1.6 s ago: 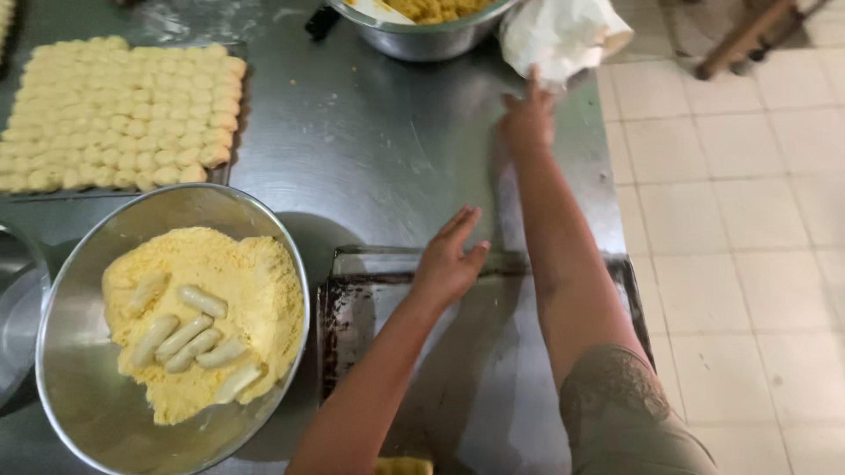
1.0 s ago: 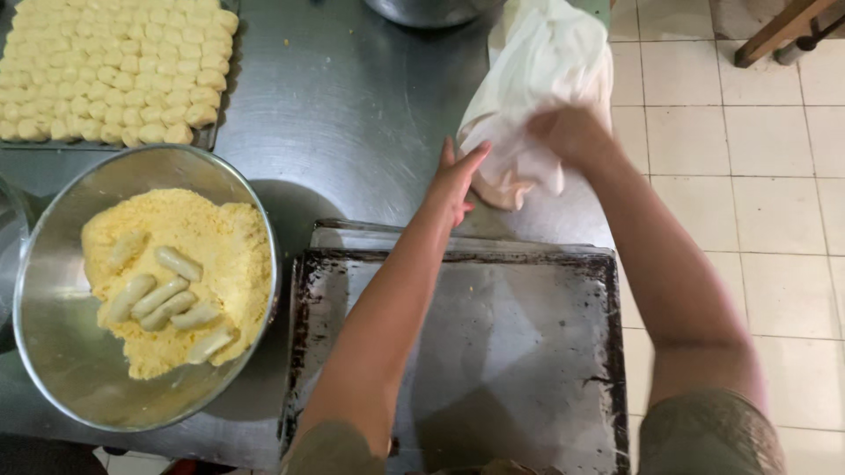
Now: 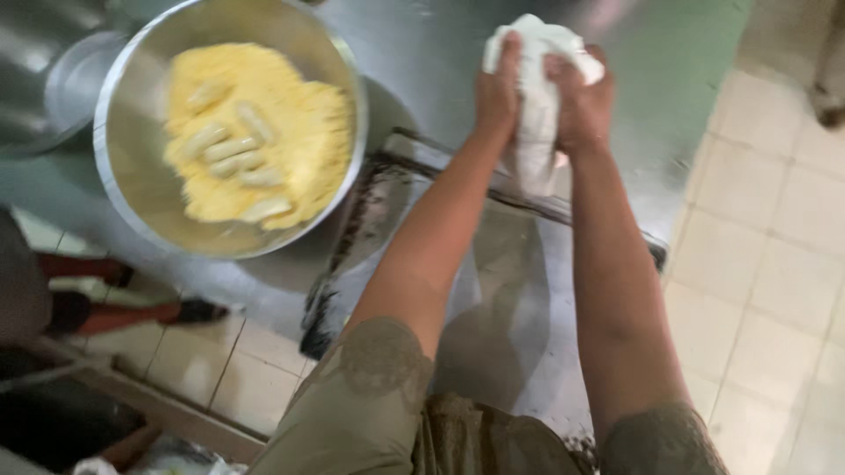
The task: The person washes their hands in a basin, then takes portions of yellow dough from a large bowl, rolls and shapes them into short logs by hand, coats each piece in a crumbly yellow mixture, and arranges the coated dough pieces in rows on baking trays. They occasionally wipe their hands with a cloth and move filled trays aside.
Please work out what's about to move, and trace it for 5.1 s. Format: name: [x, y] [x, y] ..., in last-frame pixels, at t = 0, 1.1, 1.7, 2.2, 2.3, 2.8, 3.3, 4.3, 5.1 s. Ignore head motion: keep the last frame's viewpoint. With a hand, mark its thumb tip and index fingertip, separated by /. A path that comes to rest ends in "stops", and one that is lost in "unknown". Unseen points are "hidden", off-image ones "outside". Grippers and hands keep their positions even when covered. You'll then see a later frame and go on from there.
white cloth: [537, 92] [235, 101] stops
short dough log: [255, 123] hidden hidden hidden hidden hidden hidden [270, 157] [241, 140]
left hand: [516, 22]/[525, 37] [305, 113]/[315, 97] [300, 132]/[298, 125] [312, 158]/[310, 146] [299, 156]/[312, 154] [299, 176]/[297, 130] [268, 171]/[283, 133] [292, 175]/[304, 149] [294, 145]/[323, 144]
right hand: [552, 61]/[558, 51] [356, 116]/[366, 127] [379, 155]/[397, 157] [372, 177]/[384, 188] [371, 171]/[380, 187] [347, 206]/[359, 200] [339, 203]/[359, 174] [333, 189]/[347, 171] [310, 181]/[310, 151]

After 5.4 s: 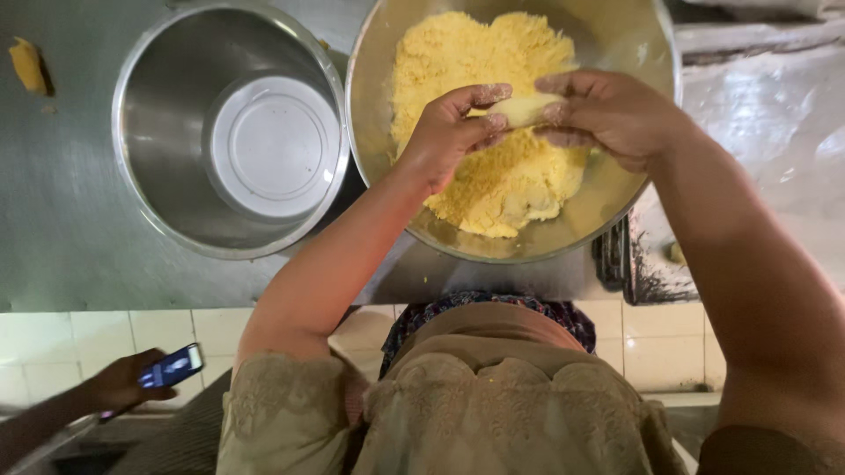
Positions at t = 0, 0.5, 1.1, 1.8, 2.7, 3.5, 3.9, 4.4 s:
short dough log: [520, 111] [538, 112] [499, 68] [496, 125] [677, 212] [687, 216] hidden hidden
left hand: [500, 120]/[506, 92] [525, 131]/[524, 106] [468, 91]/[472, 76] [473, 133]/[483, 109] [652, 220]/[649, 192] [664, 235]/[682, 208] [660, 247]/[666, 210] [682, 258]/[677, 205]
right hand: [549, 116]/[531, 90] [564, 116]/[550, 92] [499, 76]/[496, 56] [503, 137]/[510, 119] [686, 216]/[695, 191] [697, 228]/[697, 204] [680, 241]/[668, 214] [697, 259]/[672, 208]

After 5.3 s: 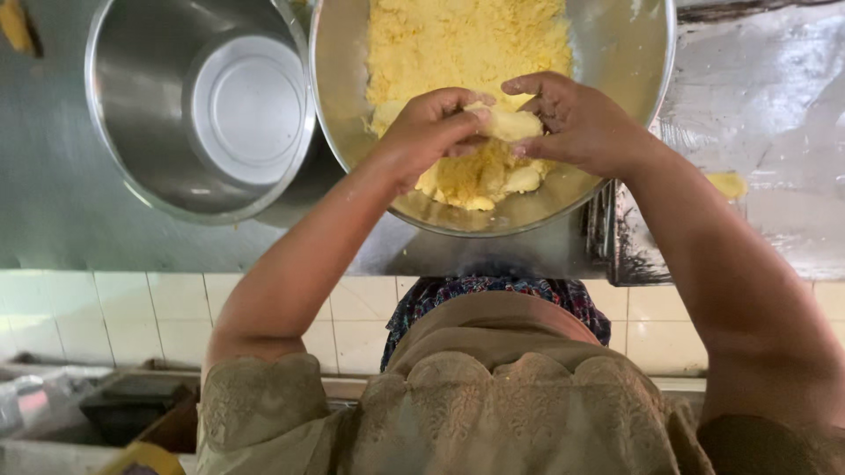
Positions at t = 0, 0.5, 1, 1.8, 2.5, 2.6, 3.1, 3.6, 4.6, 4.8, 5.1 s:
short dough log: [504, 123] [510, 112] [661, 118] [677, 139] [673, 146] [674, 145] [696, 132] [684, 147] [709, 140] stops
short dough log: [396, 112] [396, 112] [396, 112] [396, 112] [396, 112] [396, 112] [396, 112] [396, 112] [420, 105] [424, 104] [429, 91]
left hand: [485, 125]/[486, 101] [479, 124]/[488, 103] [637, 139]/[640, 101] [651, 172]/[667, 132] [649, 186]/[655, 142] [653, 173]/[659, 133] [651, 150]/[672, 128] [648, 159]/[660, 142] [392, 105]/[400, 71] [402, 125]/[403, 103] [428, 111]/[423, 93]
right hand: [522, 152]/[507, 101] [516, 131]/[511, 102] [680, 123]/[665, 94] [688, 163]/[681, 119] [685, 189]/[669, 136] [690, 179]/[675, 129] [704, 147]/[701, 120] [700, 145]/[689, 130] [492, 136]/[469, 117] [446, 122]/[427, 86] [446, 111]/[437, 79]

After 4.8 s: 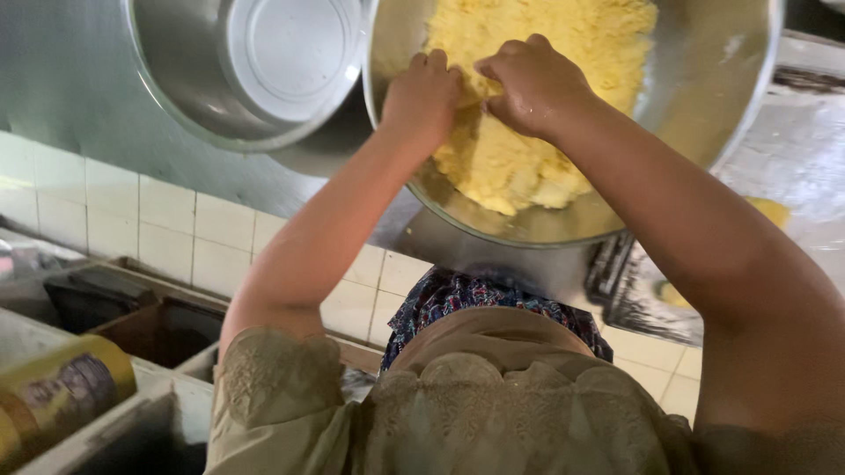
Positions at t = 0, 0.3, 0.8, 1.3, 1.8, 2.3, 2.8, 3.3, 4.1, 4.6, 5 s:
short dough log: [473, 87] [484, 76] [517, 100] [760, 152] [715, 151] [729, 160] [716, 164] [765, 164] stops
short dough log: hidden hidden hidden hidden hidden hidden hidden hidden [581, 165] [568, 128] [573, 125]
left hand: [443, 101]/[451, 79] [477, 97]/[476, 75] [499, 111]/[509, 82] [718, 178]/[735, 131] [698, 160]/[706, 133] [677, 160]/[725, 134] [675, 196]/[704, 155] [656, 141]/[674, 101] [554, 177]/[582, 115] [533, 104]/[552, 109] [534, 120]/[545, 123]
right hand: [489, 113]/[482, 69] [496, 104]/[496, 65] [526, 109]/[528, 84] [763, 166]/[759, 135] [713, 161]/[724, 152] [748, 165]/[752, 133] [717, 223]/[725, 153] [718, 134]/[729, 70] [609, 151]/[599, 137] [609, 134]/[594, 117] [630, 99]/[596, 117]

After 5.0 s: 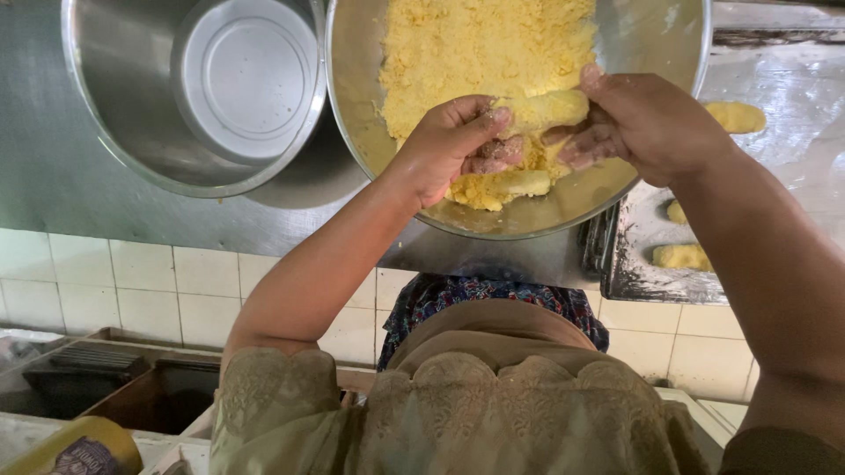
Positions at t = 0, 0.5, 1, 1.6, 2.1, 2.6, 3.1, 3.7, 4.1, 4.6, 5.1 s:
short dough log: [539, 112] [533, 116] [672, 59] [665, 72] [667, 74] [737, 69] stops
short dough log: [524, 183] [524, 183] [524, 183] [524, 183] [524, 183] [524, 183] [536, 159] [489, 38] [492, 35] [496, 30] [496, 56]
left hand: [500, 114]/[512, 115] [492, 102]/[514, 100] [638, 81]/[640, 42] [656, 77]/[653, 41] [642, 104]/[659, 73] [691, 104]/[671, 86] [523, 167]/[520, 158] [450, 55]/[465, 25] [458, 76]/[457, 33] [494, 3]/outside [471, 75]/[479, 50]
right hand: [588, 79]/[559, 102] [568, 108]/[552, 110] [704, 80]/[698, 34] [683, 77]/[693, 58] [700, 114]/[692, 73] [692, 79]/[681, 57] [542, 178]/[544, 151] [496, 79]/outside [481, 49]/outside [520, 36]/[511, 31] [508, 73]/[507, 52]

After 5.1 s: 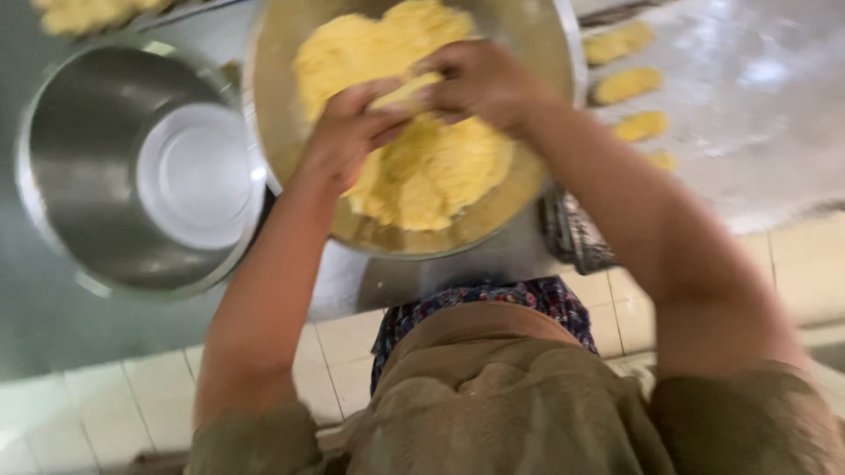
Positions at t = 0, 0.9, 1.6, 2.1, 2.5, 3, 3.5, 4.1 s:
short dough log: [407, 92] outside [667, 29] [654, 32] [666, 19] [687, 20] stops
short dough log: hidden hidden hidden hidden hidden hidden [459, 161] [479, 148]
left hand: [396, 114]/[398, 90] [679, 5]/outside [631, 59]/[638, 18] [651, 70]/[636, 27] [673, 57]/[660, 9] [408, 144]/[400, 122] [448, 205]/[435, 161] [476, 180]/[466, 150]
right hand: [426, 102]/[421, 84] outside [664, 30]/[677, 7] [654, 61]/[649, 19] [673, 45]/[660, 4] [475, 163]/[442, 136] [489, 165]/[452, 143] [488, 123]/[477, 129]

